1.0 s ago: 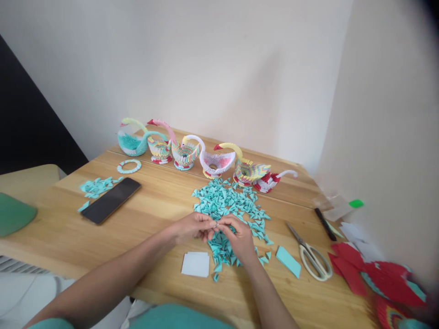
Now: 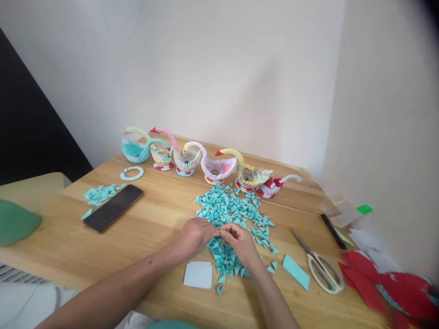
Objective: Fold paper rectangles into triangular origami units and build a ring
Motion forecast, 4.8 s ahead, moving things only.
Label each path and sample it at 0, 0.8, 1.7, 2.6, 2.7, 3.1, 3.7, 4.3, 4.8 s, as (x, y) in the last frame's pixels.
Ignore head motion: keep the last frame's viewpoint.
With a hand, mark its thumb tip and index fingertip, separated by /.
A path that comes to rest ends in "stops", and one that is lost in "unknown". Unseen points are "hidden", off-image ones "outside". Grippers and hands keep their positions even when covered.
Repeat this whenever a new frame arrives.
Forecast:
white and teal origami unit chain: (218, 232) (222, 227) (218, 234) (224, 224) (224, 225) (219, 232) (220, 230) (219, 231) (219, 235)
teal triangular origami unit: hidden (204, 209) (213, 225) (216, 228) (215, 229) (214, 231) (216, 230) hidden hidden
left hand: (219, 232)/(215, 239) (205, 213)/(206, 213) (215, 233)/(218, 224) (214, 229)/(216, 229) (214, 230)/(216, 230) (211, 232)/(215, 233) (218, 233)/(218, 232) (217, 230)/(218, 231) (218, 234)/(221, 235)
right hand: (221, 229)/(220, 233) (226, 227)/(222, 229) (217, 236)/(215, 232) (228, 227)/(223, 220) (228, 227)/(224, 217) (222, 233)/(219, 233) (224, 231)/(221, 232) (222, 231)/(219, 231) (222, 233)/(221, 235)

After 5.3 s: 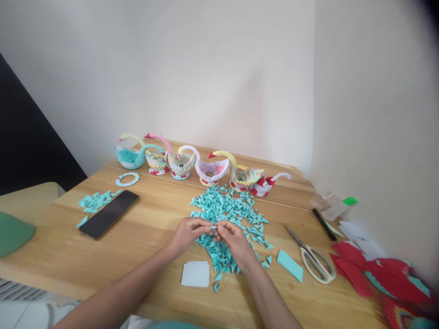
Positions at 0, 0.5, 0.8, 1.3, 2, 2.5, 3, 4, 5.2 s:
white and teal origami unit chain: (214, 228) (210, 225) (175, 221) (181, 231) (209, 228) (204, 234) (207, 237) stops
teal triangular origami unit: hidden hidden hidden (190, 242) (220, 228) (217, 237) (213, 239) hidden (212, 242)
left hand: (212, 229)/(213, 227) (206, 225)/(207, 222) (177, 223)/(179, 218) (177, 230)/(180, 232) (205, 229)/(206, 227) (203, 232)/(204, 232) (204, 239)/(206, 237) (205, 243)/(206, 244) (204, 242)/(205, 240)
right hand: (219, 225)/(215, 228) (219, 224)/(214, 224) (214, 232)/(209, 229) (190, 244)/(191, 242) (221, 229)/(220, 227) (217, 240)/(215, 234) (216, 241)/(211, 238) (213, 245)/(207, 245) (214, 244)/(211, 242)

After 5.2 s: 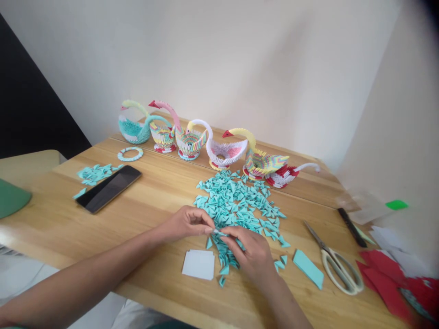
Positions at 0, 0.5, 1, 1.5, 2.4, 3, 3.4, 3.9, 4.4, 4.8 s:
teal triangular origami unit: (222, 234) (222, 235) (222, 234) (226, 225) (223, 227) hidden hidden hidden hidden hidden
left hand: (213, 233)/(212, 230) (213, 233)/(213, 231) (213, 232)/(212, 229) (213, 229)/(211, 224) (212, 228)/(210, 225) (217, 232)/(214, 232) (219, 230)/(216, 233) (218, 226)/(215, 228) (217, 230)/(217, 229) (215, 222)/(211, 222)
right hand: (224, 237)/(220, 233) (224, 238)/(220, 234) (224, 237)/(220, 233) (227, 228)/(223, 224) (224, 229)/(222, 226) (227, 228)/(222, 227) (224, 230)/(218, 229) (219, 231)/(218, 227) (218, 234)/(215, 227) (222, 232)/(220, 219)

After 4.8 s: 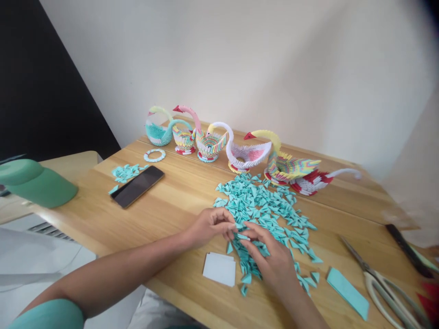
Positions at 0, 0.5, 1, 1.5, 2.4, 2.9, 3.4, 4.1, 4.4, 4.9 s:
white and teal origami unit chain: (243, 237) (246, 235) (245, 235) (243, 235) (243, 239) (243, 237) (259, 227) (260, 226) (255, 231) (248, 236)
teal triangular origami unit: hidden hidden hidden hidden hidden hidden hidden (235, 226) (243, 228) (240, 233)
left hand: (239, 227)/(233, 227) (239, 230)/(233, 228) (240, 232)/(234, 233) (241, 233)/(234, 233) (241, 238)/(236, 238) (241, 235)/(236, 232) (234, 229)/(232, 233) (241, 232)/(241, 226) (241, 230)/(243, 228) (245, 238)/(247, 240)
right hand: (245, 238)/(242, 225) (250, 238)/(244, 234) (250, 238)/(243, 234) (247, 239)/(242, 232) (247, 238)/(247, 242) (243, 239)/(242, 235) (258, 227)/(256, 228) (259, 228)/(255, 223) (256, 233)/(251, 229) (249, 238)/(244, 235)

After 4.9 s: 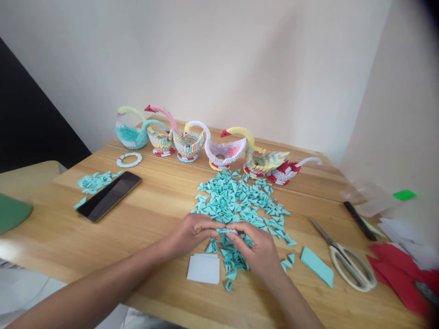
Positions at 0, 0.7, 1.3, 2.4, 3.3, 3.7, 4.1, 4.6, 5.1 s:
white and teal origami unit chain: (228, 231) (224, 235) (236, 223) (227, 228) (226, 230) (225, 229) (224, 232) (225, 228) (225, 232)
teal triangular origami unit: hidden (211, 246) (213, 246) (217, 220) (220, 227) (220, 228) hidden hidden hidden
left hand: (224, 234)/(228, 236) (223, 236)/(218, 234) (216, 253)/(205, 247) (214, 222)/(212, 222) (218, 227)/(215, 225) (220, 227)/(217, 228) (222, 231)/(219, 231) (221, 228)/(220, 227) (220, 235)/(218, 232)
right hand: (229, 234)/(225, 231) (225, 234)/(222, 236) (235, 225)/(230, 220) (231, 232)/(226, 228) (230, 233)/(224, 228) (230, 233)/(223, 228) (228, 234)/(222, 229) (228, 231)/(224, 225) (229, 231)/(227, 234)

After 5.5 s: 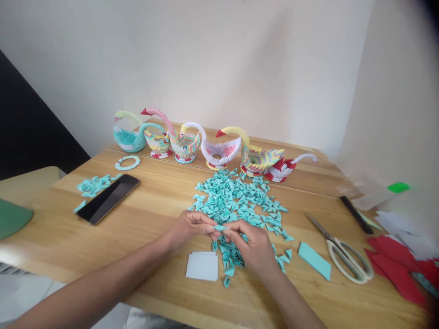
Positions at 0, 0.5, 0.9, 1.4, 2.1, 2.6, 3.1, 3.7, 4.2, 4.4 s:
white and teal origami unit chain: (221, 228) (238, 212) (234, 217) (231, 218) (225, 223) (224, 223) (221, 224) stops
left hand: (216, 228)/(216, 228) (221, 241)/(222, 242) (221, 240)/(219, 238) (215, 225)/(216, 227) (212, 222)/(215, 224) (210, 223)/(215, 226) (218, 227)/(218, 225) (219, 226)/(218, 225) (215, 220)/(214, 222) (214, 224)/(213, 225)
right hand: (226, 228)/(223, 230) (240, 214)/(238, 215) (236, 219)/(233, 217) (235, 220)/(232, 219) (231, 223)/(227, 223) (231, 224)/(228, 223) (227, 227)/(223, 226) (225, 229)/(218, 228) (228, 222)/(224, 223) (227, 225)/(225, 227)

